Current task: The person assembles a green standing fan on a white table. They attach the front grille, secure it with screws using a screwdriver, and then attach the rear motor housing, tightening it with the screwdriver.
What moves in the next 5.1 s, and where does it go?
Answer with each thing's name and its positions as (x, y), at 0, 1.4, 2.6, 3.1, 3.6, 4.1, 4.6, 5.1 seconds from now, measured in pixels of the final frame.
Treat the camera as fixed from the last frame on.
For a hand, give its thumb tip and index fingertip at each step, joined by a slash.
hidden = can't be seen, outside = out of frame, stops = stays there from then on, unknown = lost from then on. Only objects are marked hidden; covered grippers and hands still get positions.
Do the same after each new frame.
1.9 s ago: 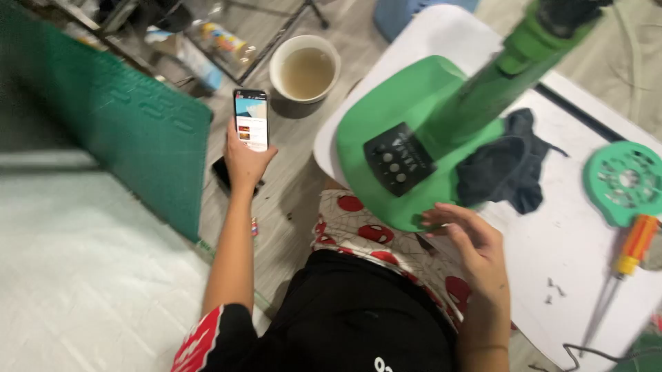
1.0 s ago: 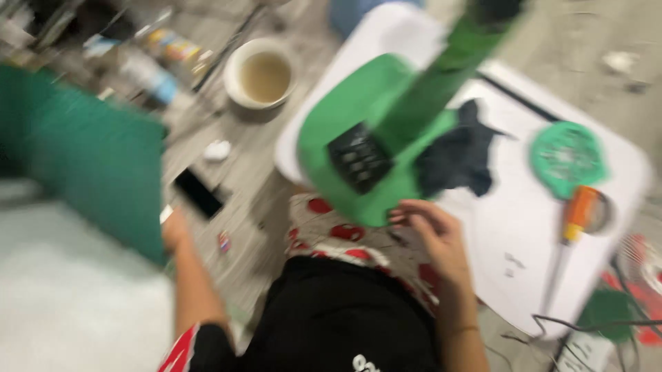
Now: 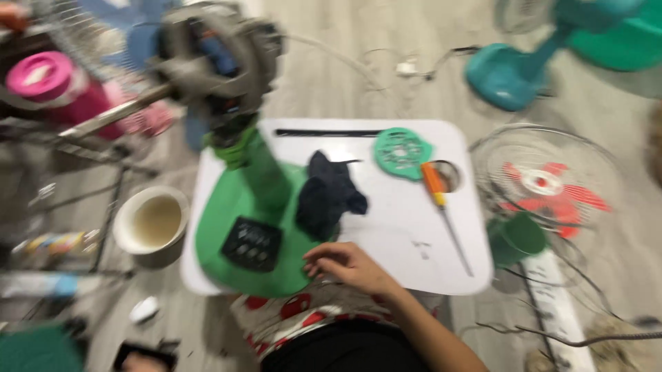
green Vinta fan body: (267, 191) (273, 190) (278, 199) (278, 196) (273, 198) (272, 191) (269, 191) (265, 182)
dark cloth: (327, 196) (327, 196) (336, 185) (308, 159) (334, 182) (334, 181) (334, 179) (312, 159)
right hand: (322, 264)/(307, 260) (325, 248)/(317, 242) (284, 169)/(289, 169) (284, 149)/(295, 145) (276, 172)/(285, 167) (274, 200)/(285, 192) (268, 187)/(285, 189) (263, 154)/(284, 155)

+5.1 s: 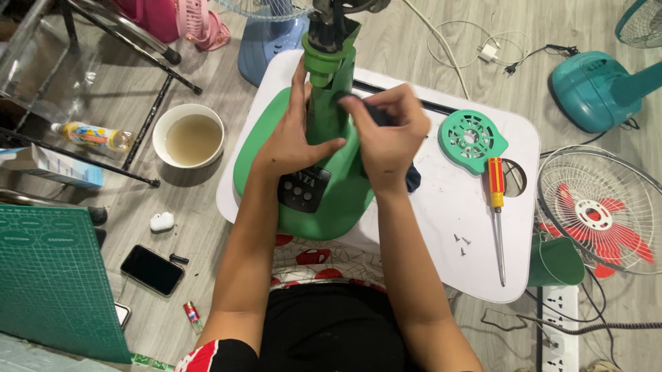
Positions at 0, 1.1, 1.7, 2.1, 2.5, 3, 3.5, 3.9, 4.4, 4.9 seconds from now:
dark cloth: (381, 122) (388, 156) (393, 158) (389, 163) (389, 163) (389, 163) (389, 163) (389, 163) (400, 153) (427, 143)
round green slotted motor cover: (471, 137) (471, 137) (471, 137) (471, 137) (471, 137) (479, 142) (460, 138) (500, 108) (642, 143) (610, 167)
left hand: (343, 143)/(307, 58) (325, 148)/(314, 86) (337, 139)/(325, 83) (291, 93)/(287, 95) (303, 103)/(285, 107) (292, 96)/(284, 101) (303, 105)/(279, 101) (294, 94)/(273, 92) (402, 202)/(416, 183) (424, 134)/(447, 123)
right hand: (343, 102)/(366, 108) (324, 140)/(347, 143) (346, 139)/(358, 138) (424, 178)/(422, 149) (472, 183)/(488, 156) (464, 169)/(486, 141) (429, 160)/(453, 115) (462, 104)/(529, 74) outside (653, 194)/(643, 150)

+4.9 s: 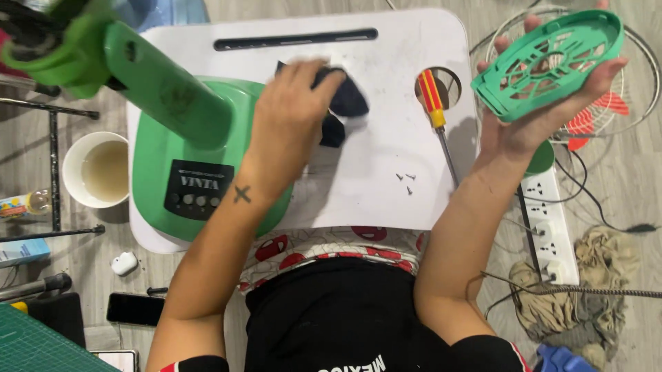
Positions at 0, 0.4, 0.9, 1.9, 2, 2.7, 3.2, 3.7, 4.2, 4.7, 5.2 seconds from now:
green Vinta fan body: (202, 122) (202, 122) (202, 122) (197, 114) (205, 115) (241, 140) (235, 136) stops
round green slotted motor cover: (549, 63) (540, 54) (535, 54) (534, 64) (515, 83) (306, 112) (154, 119) outside outside outside outside
small metal screw: (409, 190) (409, 190) (411, 180) (423, 193) stops
left hand: (318, 94)/(337, 71) (385, 166)/(397, 150) (410, 179)/(406, 165) (213, 99)/(163, 36) (213, 87)/(167, 35) (219, 131)/(115, 81) (149, 198)/(90, 168) outside outside outside (242, 231)/(222, 208)
right hand: (616, 77)/(604, 10) (587, 71)/(577, 20) (567, 60)/(587, 22) (569, 60)/outside (545, 72)/outside (342, 72)/outside (268, 84)/outside (212, 110)/outside (92, 8)/outside (117, 13)/outside (438, 102)/(447, 81)

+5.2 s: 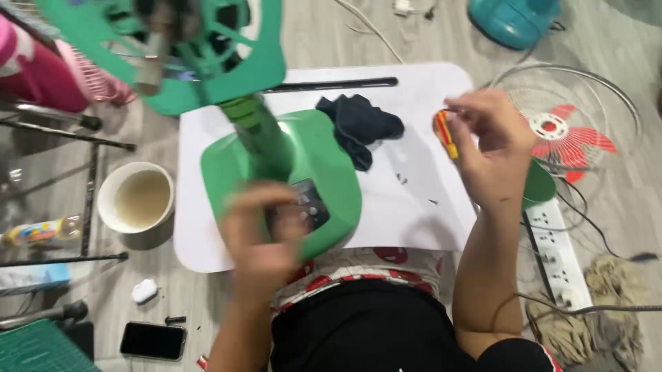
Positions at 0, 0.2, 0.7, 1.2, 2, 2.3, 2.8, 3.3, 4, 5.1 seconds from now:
red and yellow screwdriver: (453, 151) (453, 151) (454, 155) (508, 138) (561, 146) (559, 146) (538, 150) (559, 177) (516, 196) hidden
small metal screw: (398, 177) (398, 177) (413, 183) (425, 189) (434, 190) (432, 191) (406, 180) (342, 163) (228, 27) (189, 16)
left hand: (288, 222)/(280, 194) (399, 220)/(404, 205) (402, 189)/(397, 182) (420, 188)/(414, 187) (430, 192)/(436, 189) (427, 192)/(434, 187) (404, 181)/(408, 176) (361, 176)/(337, 144) (288, 143)/(242, 103) (295, 142)/(246, 113)
right hand: (444, 118)/(450, 100) (459, 160)/(463, 139) (444, 166)/(451, 158) (503, 145)/(500, 131) (540, 152)/(566, 132) (537, 152)/(567, 128) (490, 157)/(501, 138) (483, 169)/(511, 155) (423, 93)/(480, 104) (339, 80)/(404, 87)

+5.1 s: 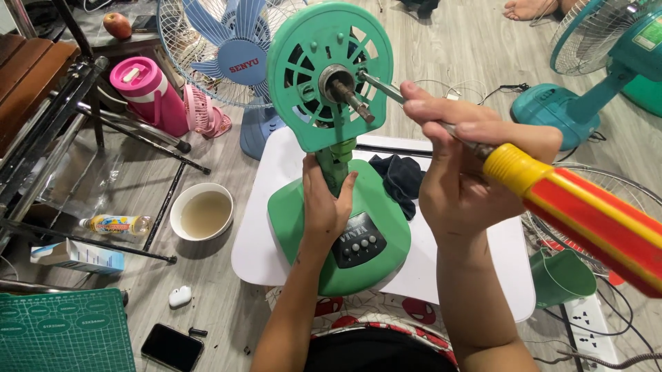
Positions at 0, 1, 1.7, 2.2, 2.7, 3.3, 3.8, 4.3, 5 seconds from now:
green Vinta fan body: (337, 186) (354, 193) (340, 201) (333, 199) (332, 198) (331, 198) (322, 196) (324, 201) (326, 201)
red and yellow screwdriver: (512, 169) (478, 162) (480, 182) (481, 187) (492, 173) (502, 173) (473, 150) (497, 171) (482, 181)
small metal screw: (361, 72) hidden (376, 85) (362, 92) (333, 91) (331, 91) (326, 66) (332, 86) (343, 84)
left hand: (354, 177)/(322, 146) (389, 94)/(387, 89) (337, 126)/(320, 9) (345, 186)/(317, 131) (351, 175)/(342, 156) (351, 176)/(329, 145) (309, 156)/(263, 87) (356, 152)/(294, 101) (355, 148)/(322, 123)
right hand: (438, 121)/(484, 129) (408, 133)/(486, 88) (505, 272)/(647, 304) (519, 315)/(643, 291) (591, 294)/(632, 233) (572, 289)/(640, 245) (536, 244)/(580, 190) (564, 265)/(620, 211) (546, 265)/(553, 220)

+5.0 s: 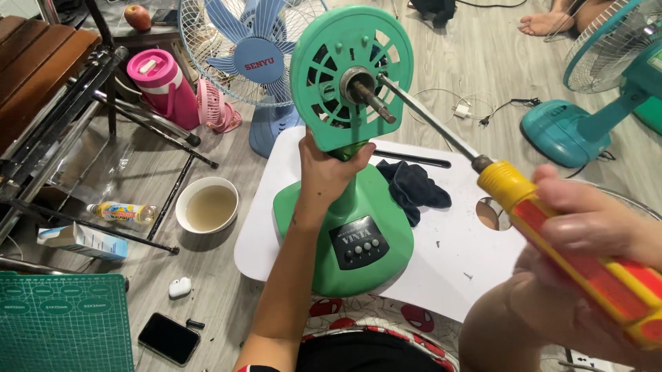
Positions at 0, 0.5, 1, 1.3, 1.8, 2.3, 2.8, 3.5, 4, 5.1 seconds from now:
green Vinta fan body: (342, 196) (346, 197) (345, 194) (338, 191) (353, 189) (344, 189) (346, 191) (345, 189) (349, 194) (370, 188)
red and yellow screwdriver: (505, 184) (502, 185) (512, 179) (616, 173) (623, 177) (590, 178) (552, 183) (543, 187) (527, 199) (546, 204)
small metal screw: (381, 76) (388, 75) (386, 70) (393, 68) (393, 68) (393, 68) (393, 68) (393, 68) (400, 84) (407, 80)
left hand: (372, 146)/(342, 120) (377, 148)/(360, 137) (372, 145)/(357, 130) (357, 152)/(347, 124) (346, 161)/(256, 41) (354, 148)/(338, 93) (360, 147)/(346, 95) (358, 147)/(337, 91) (380, 144)/(298, 53) (370, 153)/(342, 100)
right hand: (568, 271)/(576, 227) (552, 236)/(567, 207) (601, 266)/(601, 201) outside outside (640, 229)/outside (596, 242)/outside (585, 251)/outside (537, 252)/(586, 262) (557, 225)/(565, 176)

